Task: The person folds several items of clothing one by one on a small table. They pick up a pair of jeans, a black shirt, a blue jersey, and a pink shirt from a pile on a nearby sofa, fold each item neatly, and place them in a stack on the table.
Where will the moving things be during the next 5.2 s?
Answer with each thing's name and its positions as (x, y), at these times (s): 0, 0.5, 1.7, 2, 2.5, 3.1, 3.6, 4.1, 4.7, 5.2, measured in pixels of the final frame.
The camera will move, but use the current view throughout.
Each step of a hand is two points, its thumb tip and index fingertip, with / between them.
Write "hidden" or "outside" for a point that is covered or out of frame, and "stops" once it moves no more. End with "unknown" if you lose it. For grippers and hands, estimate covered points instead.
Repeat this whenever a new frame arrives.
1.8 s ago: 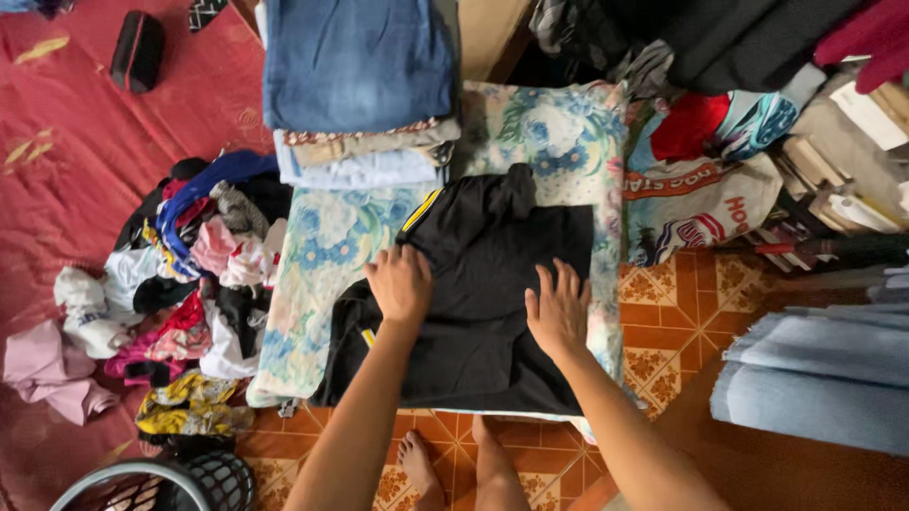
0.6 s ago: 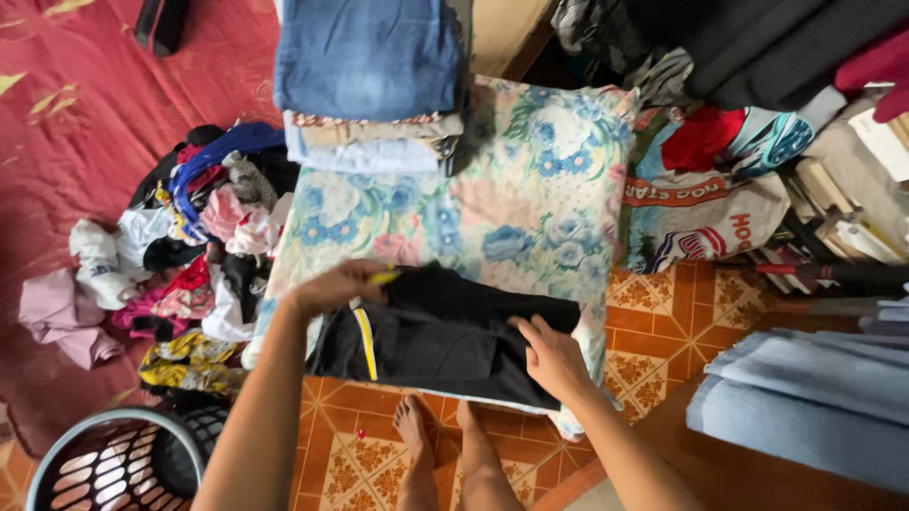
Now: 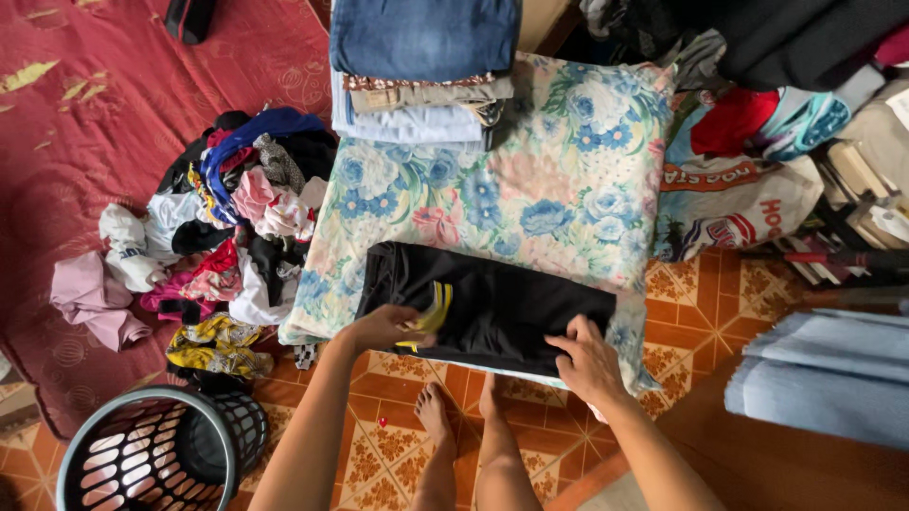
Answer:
left hand: (428, 339)/(422, 326) (389, 245)/(385, 250) (450, 314)/(448, 318) (457, 246)/(439, 237) (429, 259)/(407, 276) (470, 294)/(469, 263) (457, 291)/(454, 264) (466, 290)/(470, 261) (466, 273)/(458, 242) (503, 266)/(496, 236)
right hand: (563, 355)/(548, 337) (541, 301)/(564, 274) (516, 300)/(526, 289) (537, 260)/(549, 249) (527, 272)/(549, 269) (483, 302)/(512, 267) (459, 223)/(476, 216) (461, 194)/(469, 192) (494, 273)/(507, 239) (497, 270)/(517, 239)

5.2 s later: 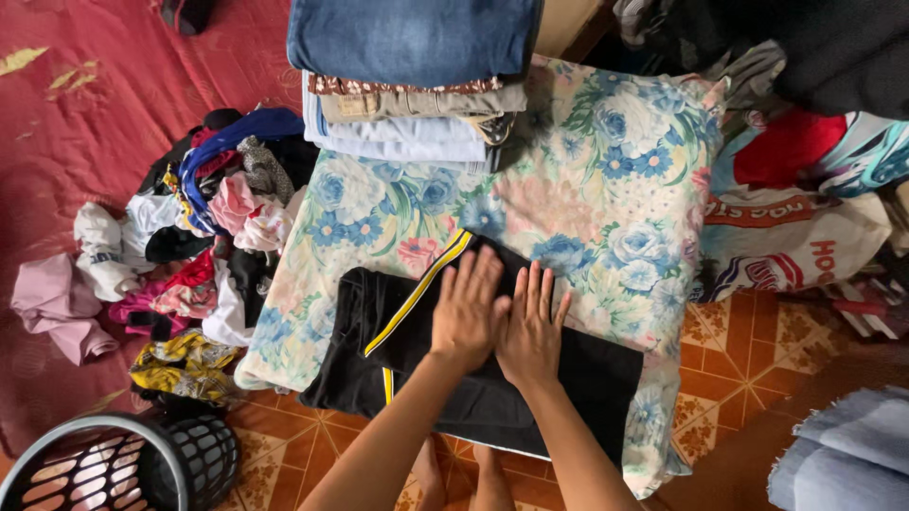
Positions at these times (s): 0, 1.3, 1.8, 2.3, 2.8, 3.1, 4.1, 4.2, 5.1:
black shirt with yellow trim: (476, 352) (459, 364) (465, 368) (489, 366) (466, 364) (397, 358) (402, 350) stops
left hand: (508, 302)/(501, 264) (412, 361)/(421, 341) (449, 347)/(443, 307) (576, 410)/(576, 364) (495, 341)/(504, 324) (348, 323)/(421, 320) (366, 295)/(351, 304) (364, 293)/(354, 305) (393, 331)/(384, 292)
right hand: (500, 305)/(526, 269) (492, 401)/(484, 373) (490, 369)/(515, 329) (612, 381)/(664, 386) (574, 360)/(590, 345) (417, 330)/(448, 318) (460, 301)/(472, 302) (462, 296)/(479, 296) (451, 340)/(495, 303)

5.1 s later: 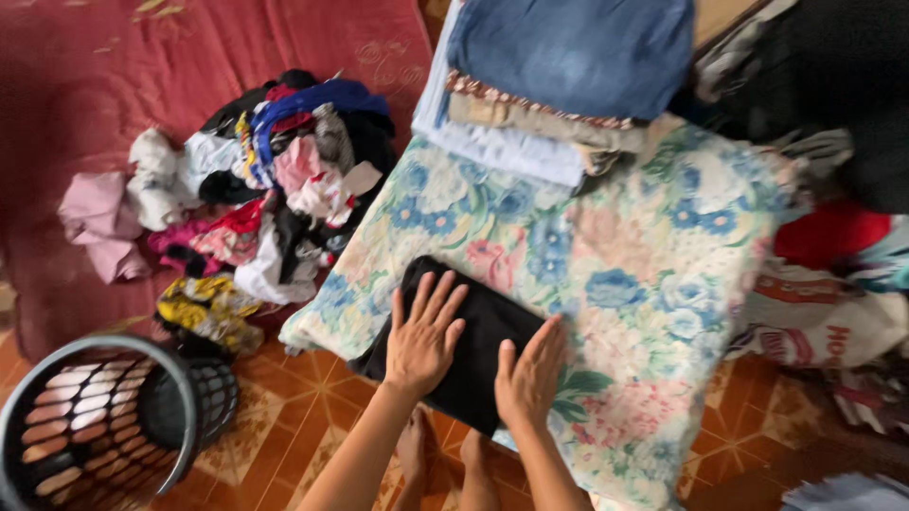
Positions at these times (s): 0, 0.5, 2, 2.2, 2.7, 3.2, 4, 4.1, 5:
black shirt with yellow trim: (466, 343) (459, 334) (511, 339) (513, 336) (582, 304) (716, 177) (694, 188) (692, 189) (674, 194)
left hand: (463, 322)/(462, 284) (516, 363)/(481, 307) (476, 288)/(461, 243) (491, 290)/(468, 261) (582, 260)/(571, 245) (676, 183)/(662, 179) (673, 218)/(667, 178) (681, 218)/(692, 176) (528, 249)/(523, 261)
right hand: (507, 343)/(555, 319) (533, 316)/(513, 340) (552, 345)/(565, 340) (499, 358)/(478, 396) (588, 333)/(537, 344) (754, 192)/(753, 185) (681, 222)/(706, 187) (674, 222)/(690, 186) (547, 274)/(548, 272)

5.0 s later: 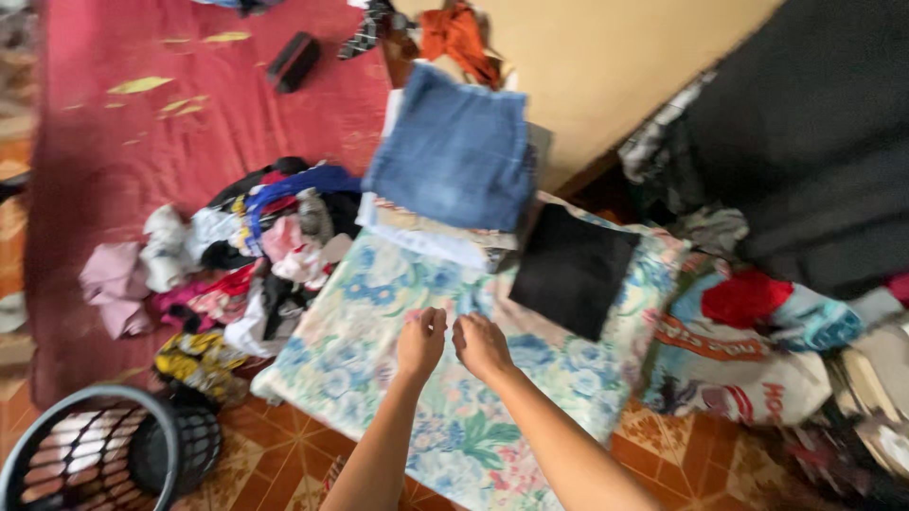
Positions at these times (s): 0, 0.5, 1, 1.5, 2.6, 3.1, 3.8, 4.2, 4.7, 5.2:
blue basketball jersey: (288, 187) (288, 187) (288, 187) (288, 187) (251, 255) (312, 243) (428, 374) (423, 304) (446, 306) (484, 299)
left hand: (440, 312)/(440, 321) (221, 352)/(233, 361) (194, 300)/(199, 306) (214, 270)/(217, 275) (198, 252)/(226, 260) (211, 197)/(179, 167) (345, 289)/(359, 303) (324, 238)/(336, 240) (351, 232)/(341, 249) (349, 198)/(363, 197)
right hand: (457, 333)/(459, 330) (255, 342)/(259, 344) (205, 296)/(216, 300) (233, 270)/(238, 273) (286, 256)/(279, 263) (340, 244)/(356, 241) (431, 378)/(473, 354) (502, 363)/(532, 352) (627, 349)/(607, 353) (646, 312)/(661, 260)

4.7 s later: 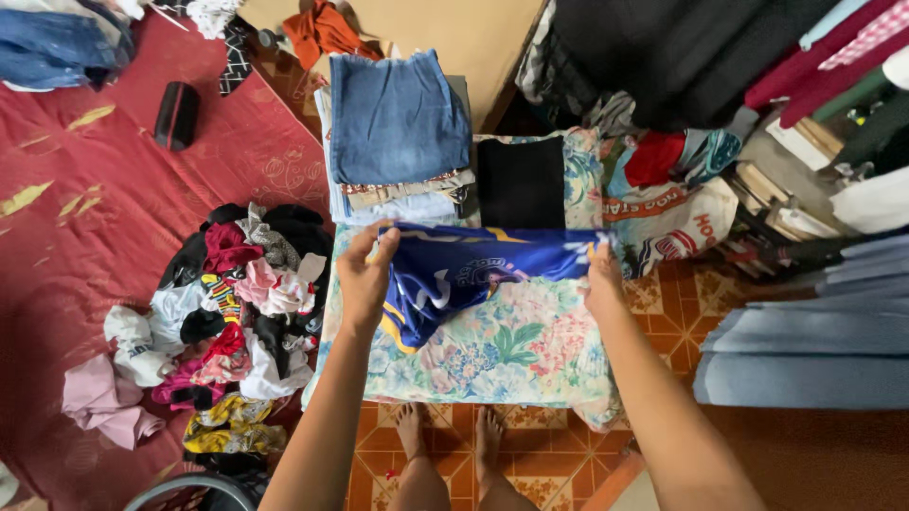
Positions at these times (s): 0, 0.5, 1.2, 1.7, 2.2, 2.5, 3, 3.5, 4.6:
blue basketball jersey: (462, 267) (504, 247) (510, 256) (519, 271) (489, 282) (485, 282) (489, 277) (476, 282) (479, 279)
left hand: (393, 230)/(389, 246) (392, 202)/(399, 198) (448, 286)/(414, 243) (396, 231)/(389, 220) (395, 322)/(382, 319) (408, 334)/(410, 339) (405, 310)/(415, 305) (316, 316)/(287, 323) (543, 372)/(530, 338)
right hand: (604, 240)/(590, 251) (615, 198)/(611, 161) (611, 180)/(609, 177) (624, 207)/(623, 198) (544, 327)/(556, 354) (533, 323)/(535, 335) (469, 329)/(457, 313) (435, 383)/(433, 352) (591, 299)/(593, 310)

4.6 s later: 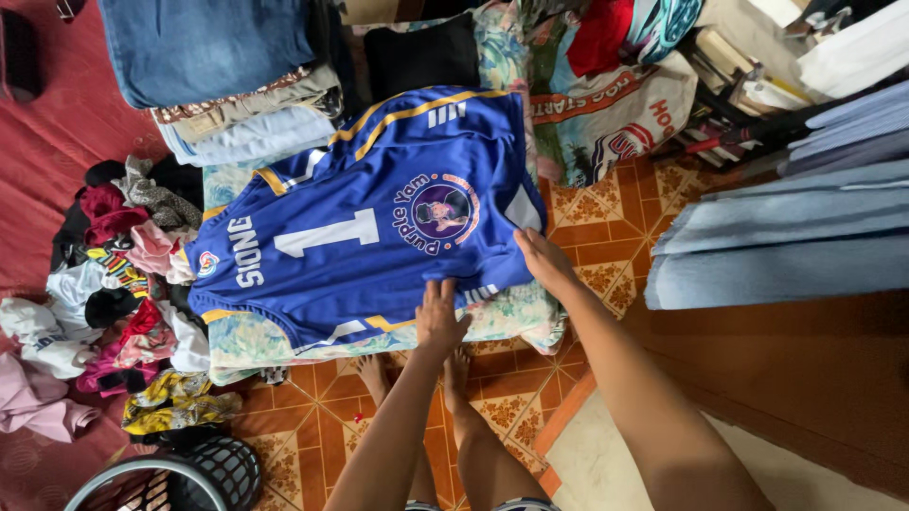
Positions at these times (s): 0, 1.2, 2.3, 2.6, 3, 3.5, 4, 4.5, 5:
blue basketball jersey: (381, 224) (384, 212) (383, 181) (382, 232) (357, 133) (391, 220) (382, 248) (385, 228) (384, 229)
left hand: (468, 318)/(451, 284) (315, 318)/(312, 322) (46, 221)/(155, 169) (108, 181)/(150, 169) (78, 125)/(109, 139) (299, 315)/(278, 320) (269, 337)/(267, 334) (297, 261)/(289, 262) (273, 263)/(280, 271)
right hand: (514, 233)/(520, 245) (554, 247)/(550, 256) (656, 70)/(573, 94) (618, 77)/(610, 99) (628, 50)/(611, 54) (564, 255)/(576, 252) (553, 280)/(570, 261) (535, 230)/(540, 225) (553, 202)/(554, 208)

